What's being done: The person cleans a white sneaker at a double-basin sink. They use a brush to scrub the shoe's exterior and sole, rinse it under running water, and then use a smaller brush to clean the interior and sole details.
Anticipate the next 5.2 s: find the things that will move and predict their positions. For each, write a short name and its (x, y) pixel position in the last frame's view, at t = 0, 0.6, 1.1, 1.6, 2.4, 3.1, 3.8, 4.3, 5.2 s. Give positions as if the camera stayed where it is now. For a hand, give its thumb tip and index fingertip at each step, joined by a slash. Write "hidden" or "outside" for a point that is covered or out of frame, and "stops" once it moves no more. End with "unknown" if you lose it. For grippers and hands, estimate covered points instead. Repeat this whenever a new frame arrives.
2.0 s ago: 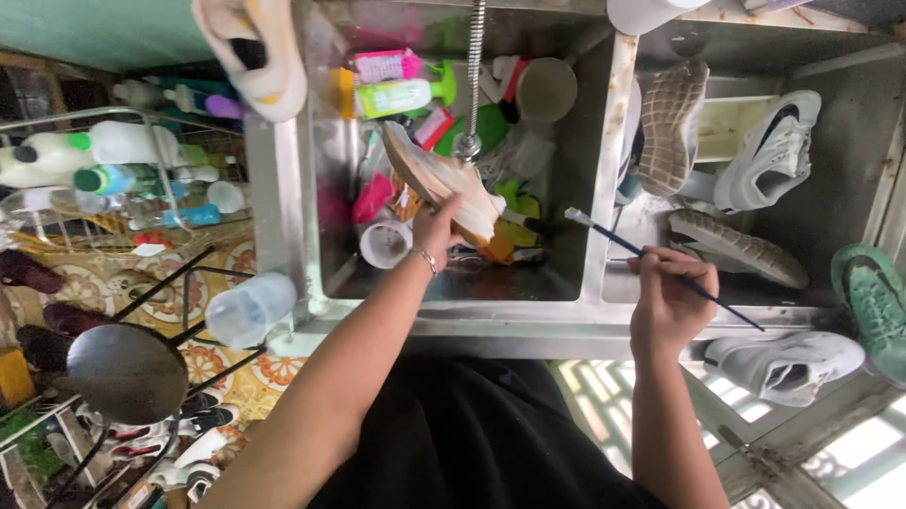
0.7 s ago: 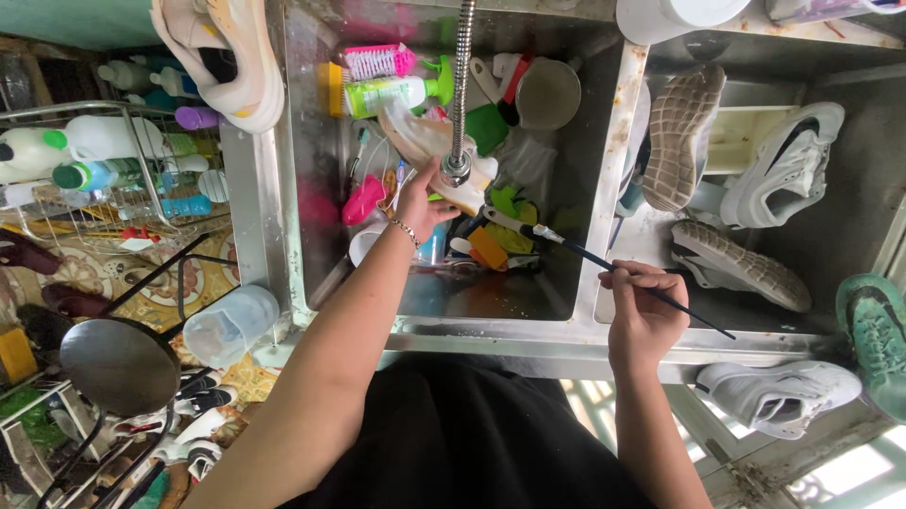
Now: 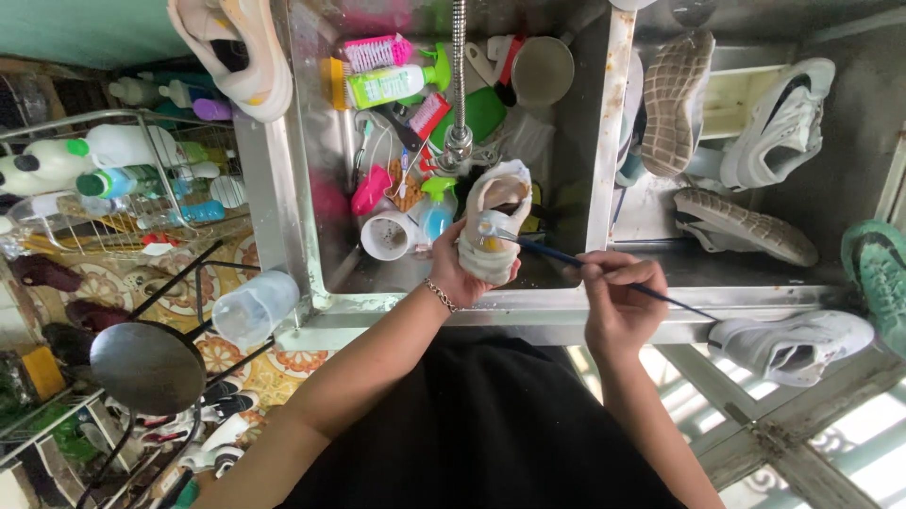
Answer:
white and peach sneaker: (494, 221) (463, 236) (433, 253) (418, 256) (476, 244) (574, 144) (577, 150) (633, 124) (633, 124)
long blue paintbrush: (600, 273) (592, 345) (563, 431) (575, 454) (694, 376) (702, 250) (722, 263) (904, 344) (349, 278)
grey-white sneaker with brown sole: (743, 226) (743, 226) (743, 226) (743, 226) (743, 226) (743, 226) (751, 238) (797, 259) (120, 277)
left hand: (471, 216)/(498, 224) (423, 254)/(474, 268) (378, 287)/(437, 300) (351, 303)/(420, 316) (430, 273)/(450, 247) (553, 154)/(557, 154) (553, 162)/(552, 167) (580, 166)/(607, 194) (137, 403)/(92, 368)
right hand: (583, 262)/(609, 283) (602, 336)/(618, 358) (561, 409)/(581, 436) (584, 432)/(600, 467) (744, 370)/(746, 345) (723, 217)/(713, 229) (782, 226)/(762, 266) (774, 343)/(872, 322) (351, 259)/(314, 240)

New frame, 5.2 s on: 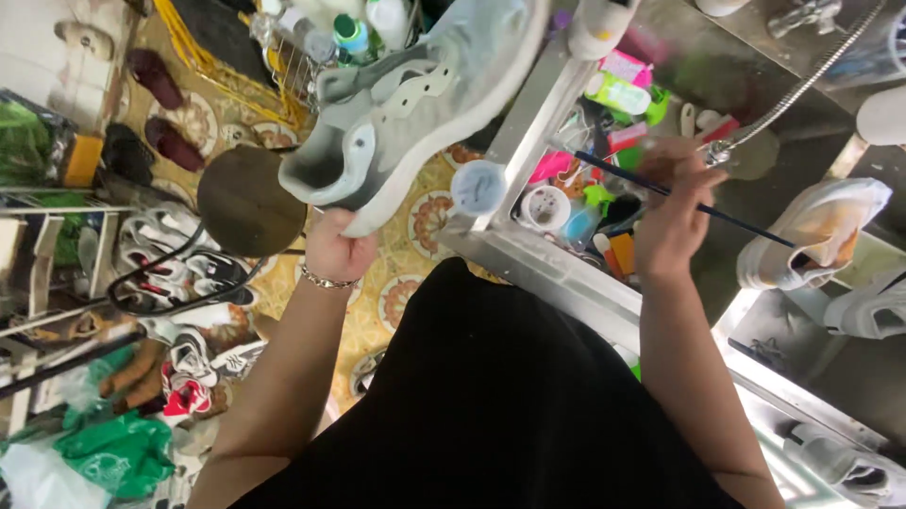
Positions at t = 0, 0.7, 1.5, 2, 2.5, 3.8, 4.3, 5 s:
long blue paintbrush: (674, 195) (536, 186) (650, 210) (716, 260) (773, 278) (786, 302) (739, 314) (755, 285)
grey-white sneaker with brown sole: (413, 106) (413, 153) (451, 169) (481, 191) (504, 216) (497, 201) (503, 191) (498, 172)
left hand: (358, 209)/(344, 160) (395, 245)/(359, 196) (393, 256)/(369, 193) (390, 230)/(382, 202) (412, 280)/(401, 217) (399, 236)/(390, 211) (419, 283)/(405, 206) (417, 266)/(422, 207)
right hand: (723, 175)/(650, 156) (508, 193)/(511, 190) (665, 202)/(676, 217) (713, 227)/(722, 269) (795, 261)/(792, 296) (794, 283)/(805, 327) (737, 281)/(744, 318) (778, 286)/(785, 312)

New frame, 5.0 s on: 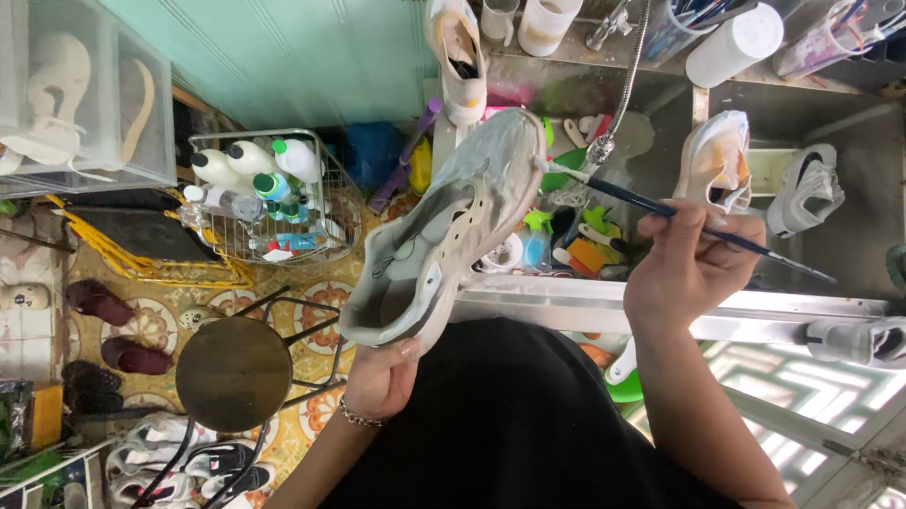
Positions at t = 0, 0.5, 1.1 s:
long blue paintbrush: (682, 219) (680, 249) (698, 219)
right hand: (698, 211)/(716, 228) (666, 226)/(687, 254) (692, 198)/(713, 224)

